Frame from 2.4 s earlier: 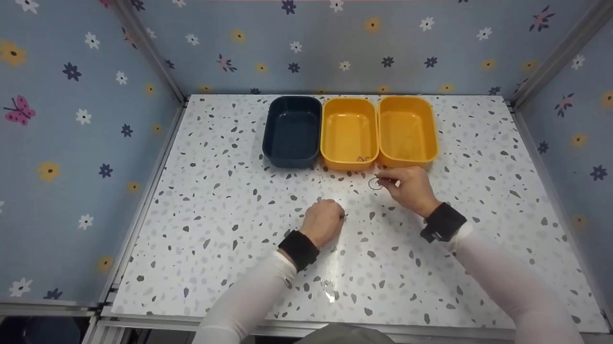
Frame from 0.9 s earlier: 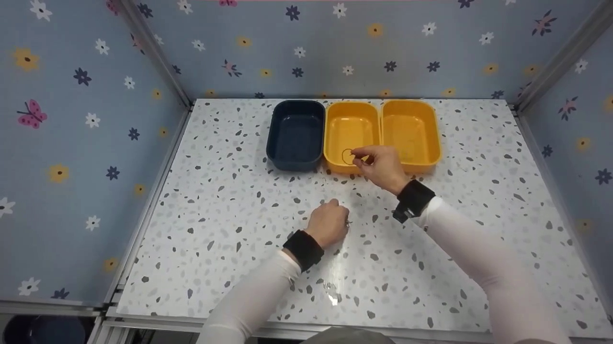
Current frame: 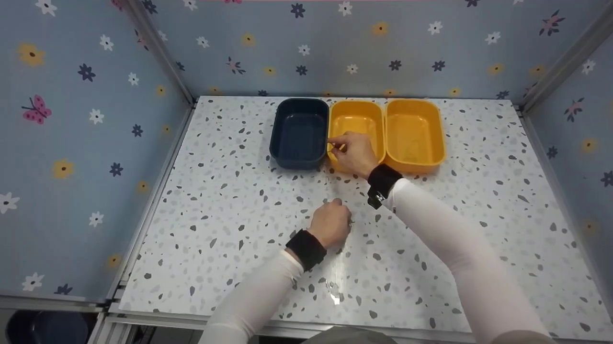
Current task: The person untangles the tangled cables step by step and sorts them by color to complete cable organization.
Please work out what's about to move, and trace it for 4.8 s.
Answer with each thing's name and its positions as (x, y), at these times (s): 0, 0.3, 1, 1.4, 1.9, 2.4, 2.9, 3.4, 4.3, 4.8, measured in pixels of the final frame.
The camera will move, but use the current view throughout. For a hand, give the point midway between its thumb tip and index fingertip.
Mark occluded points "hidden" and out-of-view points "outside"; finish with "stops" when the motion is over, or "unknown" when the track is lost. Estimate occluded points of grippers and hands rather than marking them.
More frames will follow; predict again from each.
thin black cable: (323, 144) (317, 145) (309, 150) hidden hidden hidden hidden hidden hidden hidden
right hand: (323, 142) (320, 141) (308, 142) (310, 137) (319, 141) (330, 150) (337, 160) (338, 182) (339, 212) (341, 213)

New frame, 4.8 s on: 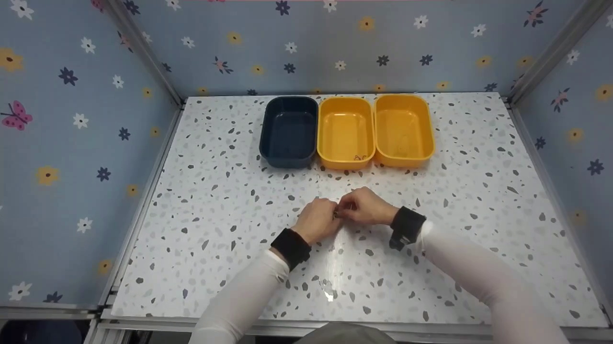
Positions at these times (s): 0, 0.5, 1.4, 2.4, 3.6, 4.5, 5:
thin yellow cable: hidden (348, 203) (350, 199) (347, 212) (353, 209) (349, 217) (372, 180)
right hand: (332, 210) (351, 198) (351, 181) (346, 205) (357, 202) (343, 209) (368, 177)

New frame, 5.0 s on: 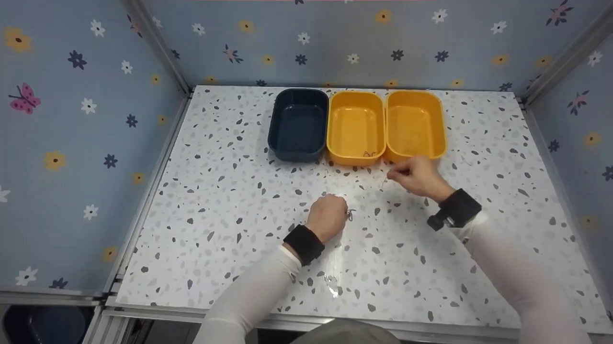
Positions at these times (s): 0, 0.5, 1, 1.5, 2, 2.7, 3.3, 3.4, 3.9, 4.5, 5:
thin yellow cable: (382, 178) (402, 148) (422, 146) (415, 143) (418, 145) (416, 146) (412, 148) stops
left hand: (335, 209) (336, 209) (336, 209) (337, 209) (336, 211) (337, 210) (337, 211) (336, 211) (336, 211) (341, 222) (336, 222)
right hand: (378, 174) (399, 152) (412, 136) (413, 129) (420, 131) (415, 136) (410, 140) (407, 141) (407, 130) (401, 137) (385, 151)

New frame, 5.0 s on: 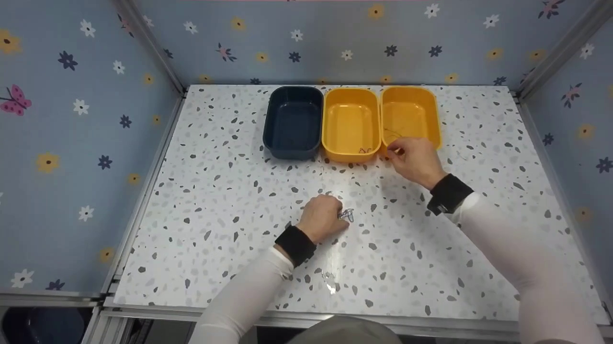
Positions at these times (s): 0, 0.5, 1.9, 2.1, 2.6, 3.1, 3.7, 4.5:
thin purple cable: (350, 215) (349, 216) (345, 215) (346, 213) (357, 203) (350, 200) (343, 203) (359, 192)
right hand: (380, 147) (372, 159) (340, 215) (344, 214) (362, 200) (349, 198) (339, 205) (367, 179)

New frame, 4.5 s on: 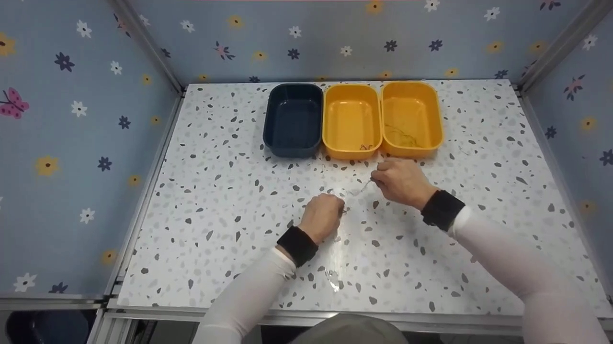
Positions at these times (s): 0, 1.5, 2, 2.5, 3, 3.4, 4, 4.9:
thin purple cable: (361, 189) (364, 121) (360, 119) (356, 143) (355, 147) stops
right hand: (369, 176) (369, 128) (362, 128) (362, 133) (363, 133) (360, 140) (339, 193) (333, 218)

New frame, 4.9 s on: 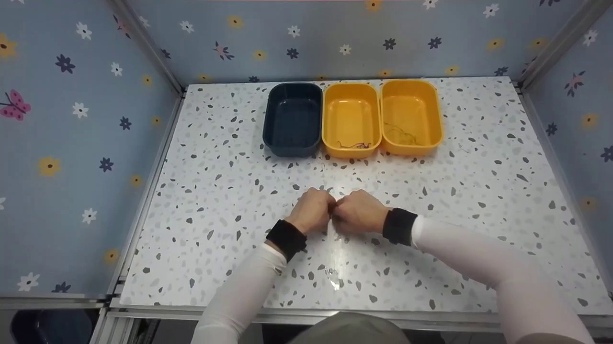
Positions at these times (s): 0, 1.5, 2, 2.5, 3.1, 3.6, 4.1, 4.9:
thin yellow cable: hidden (341, 204) (354, 193) (364, 179) (389, 149) (406, 137) (410, 138) (413, 140)
right hand: (333, 216) (336, 199) (346, 190) (359, 174) (384, 141) (399, 127) (409, 127) (411, 130)

